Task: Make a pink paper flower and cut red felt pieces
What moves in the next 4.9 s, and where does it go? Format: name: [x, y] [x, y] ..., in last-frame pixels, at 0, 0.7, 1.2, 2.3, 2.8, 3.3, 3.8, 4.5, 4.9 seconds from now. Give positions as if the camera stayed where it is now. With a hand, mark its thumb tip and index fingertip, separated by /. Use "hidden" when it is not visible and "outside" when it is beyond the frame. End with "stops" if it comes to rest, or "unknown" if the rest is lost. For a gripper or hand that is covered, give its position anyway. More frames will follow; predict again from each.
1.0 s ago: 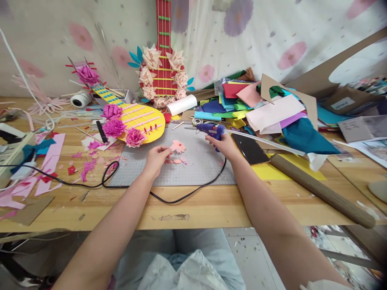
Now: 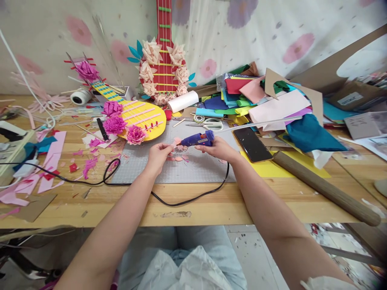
blue hot glue gun: [201, 139] [202, 139] [210, 129] stops
pale pink paper flower: [178, 144] [178, 144] [178, 144] [178, 145] [185, 147] stops
small pink paper petal: [174, 146] [174, 146] [168, 142] [165, 137] [170, 140] [179, 146] [179, 146] hidden hidden
left hand: [177, 145]/[173, 148] [179, 146]/[174, 148] [172, 140]/[169, 140] [166, 137]/[165, 136] [169, 140]/[169, 138] [179, 145]/[175, 140] [181, 146]/[177, 148] stops
right hand: [195, 147]/[198, 148] [195, 146]/[197, 145] [203, 133]/[206, 134] [181, 146]/[180, 136] [188, 144]/[187, 134] stops

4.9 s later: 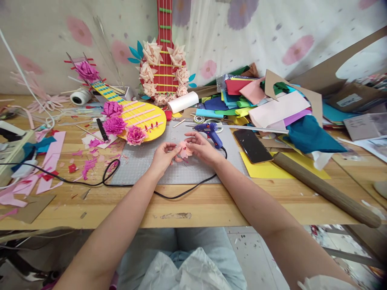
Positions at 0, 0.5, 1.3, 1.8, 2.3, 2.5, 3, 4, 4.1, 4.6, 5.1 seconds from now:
pale pink paper flower: [185, 150] [184, 150] [184, 150] [181, 147] [173, 142] stops
small pink paper petal: [186, 160] [186, 160] [186, 160] [186, 160] [186, 160] [186, 160] [186, 160] [186, 160] [186, 160] [183, 157] [182, 145]
left hand: [184, 146]/[177, 146] [184, 145]/[178, 146] [185, 144]/[180, 146] [180, 145]/[175, 143] [165, 141]/[163, 139] [161, 140]/[163, 140] [162, 137]/[163, 145] [164, 139]/[167, 146] [164, 139]/[167, 146] [165, 139]/[167, 146] [187, 145]/[182, 146]
right hand: [187, 145]/[186, 135] [186, 145]/[186, 135] [187, 145]/[186, 134] [189, 143]/[188, 133] [193, 145]/[191, 141] [192, 150]/[187, 146] [186, 157]/[175, 150] [188, 157]/[177, 149] [188, 157]/[178, 148] [187, 155]/[180, 146] [184, 143]/[190, 138]

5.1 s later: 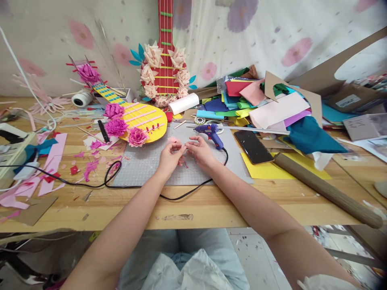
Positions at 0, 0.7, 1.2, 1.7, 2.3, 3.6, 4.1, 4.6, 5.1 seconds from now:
blue hot glue gun: [210, 130] [210, 130] [214, 128] [199, 143] [198, 143] [210, 130] stops
pale pink paper flower: [174, 142] [174, 142] [174, 142] [174, 142] [174, 142] [174, 142] [174, 142] [172, 144] [184, 150]
small pink paper petal: [184, 147] [173, 146] [171, 146] [172, 147] [172, 147] [168, 143] [165, 141] [162, 141] [169, 142]
left hand: [189, 146]/[183, 147] [177, 145]/[173, 147] [175, 146]/[172, 147] [174, 145]/[171, 147] [174, 145]/[171, 147] [171, 142]/[170, 143] [166, 140]/[164, 141] [165, 138]/[160, 140] [169, 142]/[168, 142]
right hand: [186, 144]/[192, 139] [213, 140]/[221, 138] [205, 140]/[205, 138] [192, 150]/[195, 151] [192, 151]/[193, 150] [204, 135]/[210, 137] [190, 150]/[195, 143] [177, 142]/[179, 131] [190, 148]/[189, 136]

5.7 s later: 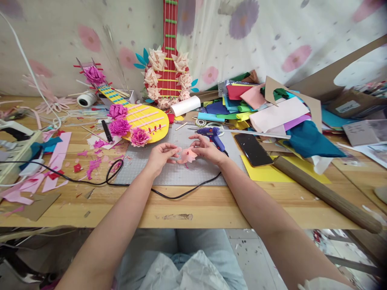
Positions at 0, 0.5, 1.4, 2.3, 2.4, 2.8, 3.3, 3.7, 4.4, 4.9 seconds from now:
left hand: [181, 149]/[175, 148] [185, 153]/[179, 151] [188, 156]/[177, 150] [189, 156]/[177, 150] [189, 157]/[177, 150] [189, 155]/[179, 149] [189, 154]/[181, 150] [188, 152]/[179, 148] [183, 147]/[175, 146] [173, 147]/[170, 143]
right hand: [192, 151]/[190, 139] [194, 152]/[189, 141] [193, 153]/[188, 144] [192, 154]/[188, 145] [192, 154]/[188, 145] [191, 153]/[188, 144] [191, 152]/[188, 143] [190, 149]/[188, 141] [184, 146]/[186, 136] [185, 148]/[187, 134]

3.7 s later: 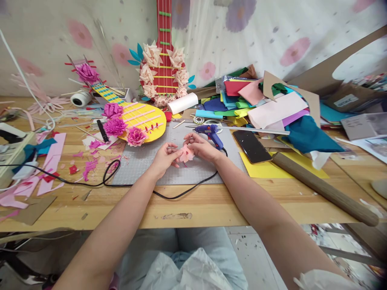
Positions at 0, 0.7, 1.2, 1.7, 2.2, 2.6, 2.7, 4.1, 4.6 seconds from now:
pale pink paper flower: [186, 154] [181, 149] [184, 146] stops
small pink paper petal: [178, 161] [178, 161] [178, 161] [179, 160] [178, 149] [178, 151] [178, 151] [180, 147] [179, 144]
left hand: [185, 150]/[177, 147] [181, 145]/[172, 144] [170, 146]/[167, 142] [182, 161]/[180, 160] [181, 150]/[177, 152] [180, 151]/[178, 152] [180, 151]/[178, 152] [179, 150]/[176, 145] [178, 143]/[175, 144]
right hand: [188, 147]/[186, 139] [181, 145]/[184, 135] [183, 147]/[185, 133] [190, 146]/[188, 133] [180, 150]/[183, 142] [178, 151]/[182, 145] [178, 151]/[183, 145] [181, 141]/[188, 141] [181, 141]/[187, 140]

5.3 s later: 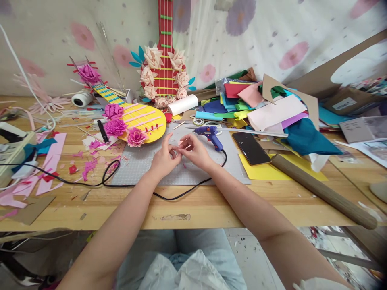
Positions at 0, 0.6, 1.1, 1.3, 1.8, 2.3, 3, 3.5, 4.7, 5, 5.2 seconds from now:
blue hot glue gun: [209, 133] [209, 133] [209, 133] [209, 131] [199, 142] [198, 143] [198, 142] [198, 142] [210, 133] stops
small pink paper petal: [177, 148] [179, 143] [171, 145] [172, 147] [172, 149] [173, 149] [172, 149] [173, 149] [171, 145] stops
left hand: [182, 155]/[175, 135] [178, 142]/[174, 144] [174, 144]/[169, 145] [174, 146]/[167, 144] [174, 148]/[165, 144] [174, 148]/[165, 143] [175, 149]/[166, 144] [175, 149]/[166, 144] [173, 141]/[166, 144] stops
right hand: [178, 149]/[182, 142] [185, 139]/[191, 138] [209, 141]/[216, 135] [204, 137]/[209, 139] [193, 150]/[194, 148] [192, 150]/[193, 148] [192, 150]/[194, 148] [192, 150]/[193, 148] [210, 141]/[219, 137] [201, 152]/[208, 149] [187, 145]/[191, 138]

